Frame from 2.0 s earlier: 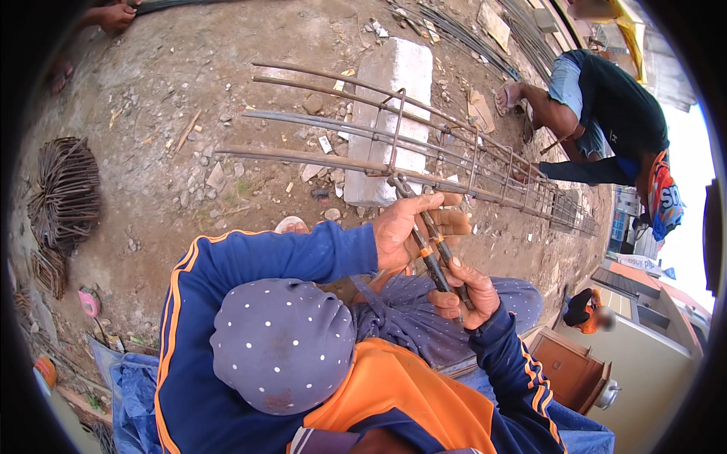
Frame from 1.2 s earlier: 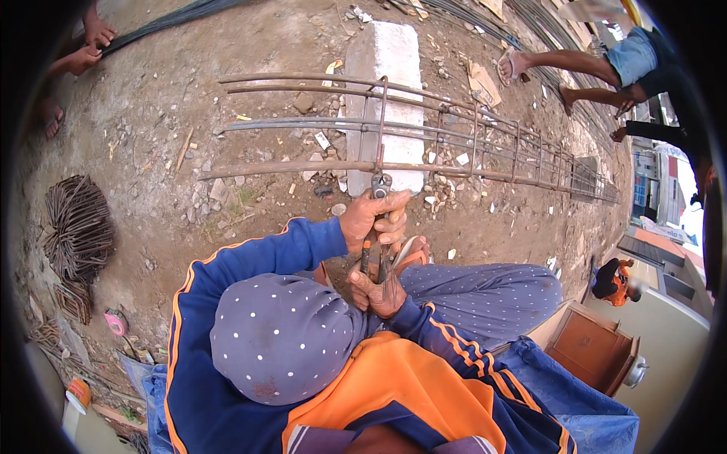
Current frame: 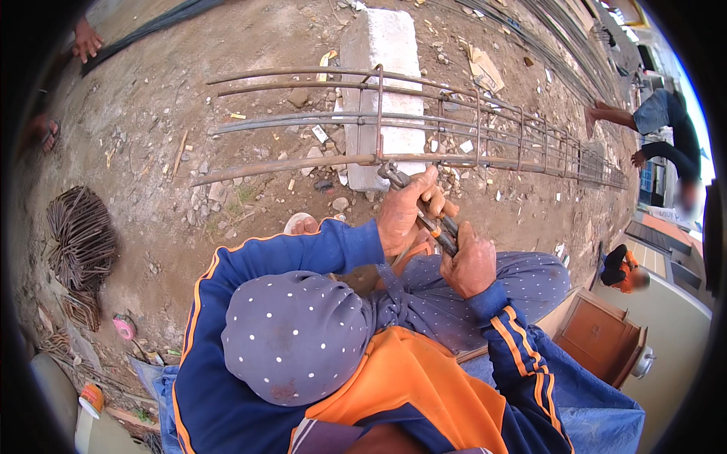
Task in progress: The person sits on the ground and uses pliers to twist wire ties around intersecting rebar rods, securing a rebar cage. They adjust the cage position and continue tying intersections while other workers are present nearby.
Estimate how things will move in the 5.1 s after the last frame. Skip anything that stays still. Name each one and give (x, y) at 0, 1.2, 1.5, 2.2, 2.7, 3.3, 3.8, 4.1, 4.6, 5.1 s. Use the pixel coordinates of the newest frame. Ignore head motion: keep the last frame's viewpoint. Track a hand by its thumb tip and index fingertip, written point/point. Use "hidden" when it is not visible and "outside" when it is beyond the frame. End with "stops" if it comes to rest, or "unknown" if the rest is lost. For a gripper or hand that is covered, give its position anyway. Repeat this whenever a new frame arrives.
metal pliers with black and orange handles: (425, 213) (401, 241) (402, 230) (402, 230) (383, 224) (392, 228) (445, 234) (466, 233) (456, 217) (447, 202)
piece of thin tie wire: hidden hidden hidden hidden hidden hidden (442, 218) (394, 249) (476, 180) (455, 151)
left hand: (427, 167)/(424, 199) (406, 171)/(406, 209) (418, 188)/(418, 210) (405, 208)/(404, 195) (398, 206)/(389, 202) (417, 219)/(403, 220) (429, 211)/(411, 214) (385, 239)/(375, 234) (471, 179)/(477, 173) (461, 136)/(456, 127)
right hand: (445, 250)/(457, 240) (410, 275)/(400, 279) (406, 277)/(418, 262) (418, 278)/(390, 261) (402, 270)/(413, 242) (415, 286)/(397, 223) (454, 268)/(442, 215) (473, 255)/(465, 208) (510, 203)/(459, 176) (455, 193)/(420, 179)

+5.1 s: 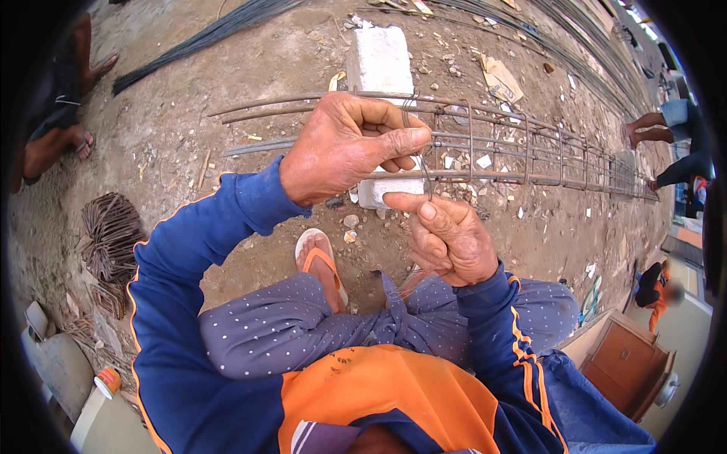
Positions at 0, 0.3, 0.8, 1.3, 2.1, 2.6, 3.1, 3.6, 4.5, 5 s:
piece of thin tie wire: (424, 165) (453, 208) (406, 161) (413, 155) (374, 145) (357, 135) (361, 130) (362, 126) (352, 128) (357, 123)
left hand: (424, 149)/(426, 139) (327, 149)/(337, 127) (339, 134)/(332, 129) (346, 130)/(336, 125) (354, 132)/(337, 132) (358, 126)/(351, 117) (361, 128)/(356, 102) (355, 117)/(352, 111) (337, 136)/(338, 111) (351, 118)/(353, 107)
right hand: (426, 209)/(394, 195) (474, 171)/(442, 170) (427, 188)/(417, 183) (432, 187)/(431, 165) (387, 164)/(386, 152) (365, 154)/(364, 144) (366, 143)/(371, 140) (361, 134)/(372, 126) (354, 134)/(376, 126) (351, 138)/(368, 117)

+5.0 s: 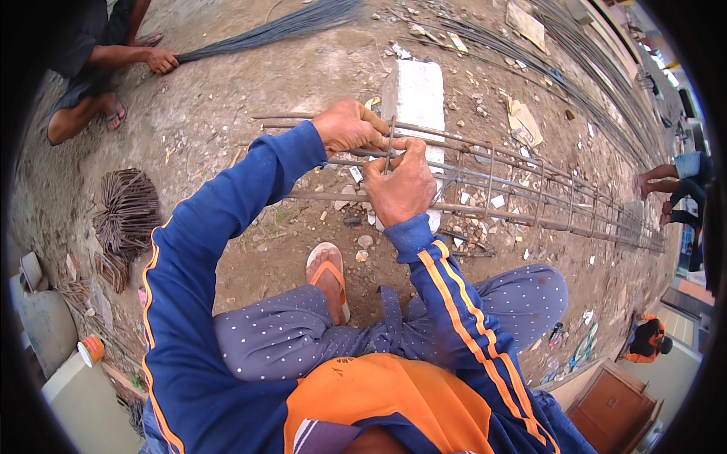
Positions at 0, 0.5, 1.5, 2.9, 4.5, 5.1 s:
metal pliers with black and orange handles: (468, 245) (468, 245) (468, 245) (468, 245) (523, 201) (466, 145)
left hand: (384, 144)/(386, 134) (385, 142)/(377, 117) (394, 159)/(402, 133) (386, 162)/(403, 146) (380, 211)/(389, 149) (384, 213)/(393, 150)
right hand: (382, 162)/(399, 146) (381, 159)/(395, 141) (407, 166)/(412, 155) (475, 240)/(481, 251) (538, 227)/(536, 208) (495, 144)/(489, 120)

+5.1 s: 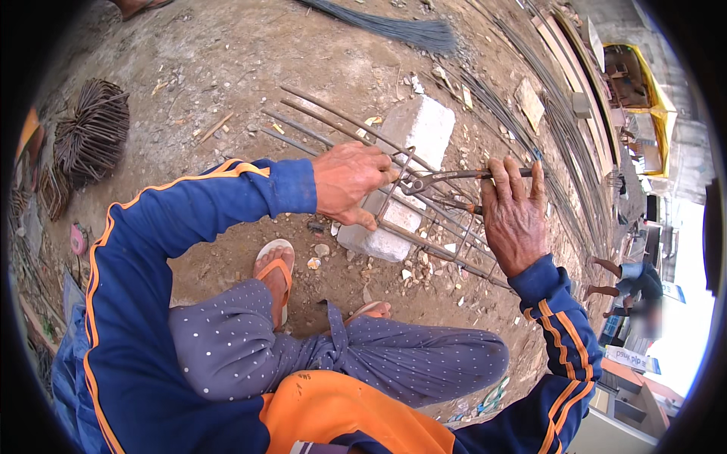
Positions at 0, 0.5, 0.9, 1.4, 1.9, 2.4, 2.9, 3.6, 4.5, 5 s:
metal pliers with black and orange handles: (457, 190) (457, 183) (455, 187) (453, 190) (454, 183) (468, 206) (477, 189) (475, 173) (450, 163) (439, 153)
piece of thin tie wire: (403, 176) (404, 172) (400, 172) (404, 168) (406, 161) (472, 175) (474, 174) hidden (404, 170) (401, 169)
left hand: (369, 227)/(399, 172) (369, 227)/(394, 169) (368, 225)/(394, 171) (389, 203)/(412, 169) (392, 198)/(412, 169) (466, 230)/(463, 195) (451, 228)/(466, 187) (461, 208)/(461, 201) (392, 189)/(409, 160) (395, 191)/(385, 177)
right hand: (490, 199)/(491, 178) (488, 194)/(491, 178) (491, 191)/(493, 186) (485, 197)/(490, 187) (496, 184)/(499, 176) (463, 228)/(489, 201) (466, 190)/(482, 167) (507, 183)/(523, 126) (487, 145)/(491, 138) (478, 131)/(475, 125)

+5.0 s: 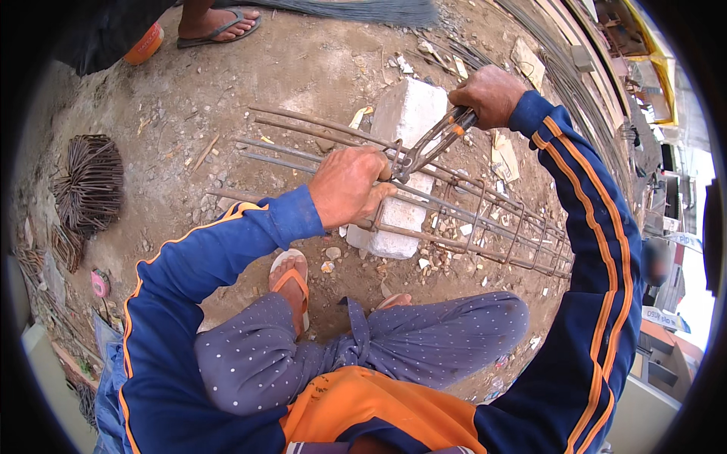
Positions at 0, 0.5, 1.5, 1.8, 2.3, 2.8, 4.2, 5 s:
metal pliers with black and orange handles: (435, 141) (445, 211) (417, 252) (450, 237) (446, 232) (450, 222) (481, 219) (463, 219)
piece of thin tie wire: (393, 170) (385, 182) hidden hidden hidden hidden hidden hidden
left hand: (390, 195)/(377, 181) (372, 201)/(381, 173) (399, 240)/(431, 202) (453, 251)/(469, 240) (464, 252)/(474, 238) (474, 246)/(481, 227) (474, 233)/(476, 217) (453, 245)/(479, 215)
right hand: (472, 112)/(469, 106) (457, 245)/(483, 252) (402, 278)/(405, 300) (459, 276)/(476, 267) (454, 273)/(468, 283) (465, 266)/(482, 275) (492, 248)/(514, 226) (472, 247)/(487, 243)

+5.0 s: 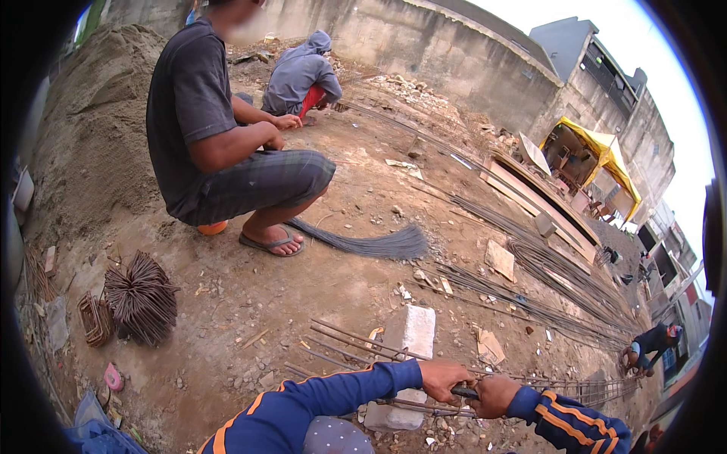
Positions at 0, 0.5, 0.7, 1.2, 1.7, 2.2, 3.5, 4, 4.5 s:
metal pliers with black and orange handles: (460, 390) (447, 382) (452, 372) (471, 369) (536, 390) hidden hidden hidden hidden
piece of thin tie wire: hidden hidden hidden (481, 396) (439, 377) (459, 343) (444, 375) (419, 357) (406, 349)
left hand: (455, 407)/(471, 386) (432, 371)/(431, 368) (440, 357)/(439, 353) (475, 398)/(484, 391) (440, 373)/(434, 368) (455, 344)/(443, 337) (404, 345)/(381, 347) (402, 345)/(394, 345) (406, 338)/(395, 340)
right hand: (469, 407)/(481, 403) (461, 401)/(470, 392) (468, 393)/(462, 386) (487, 386)/(467, 381) (529, 404)/(516, 401) (485, 428)/(487, 410) (466, 390)/(468, 387) (432, 380)/(436, 368) (408, 361)/(410, 360)

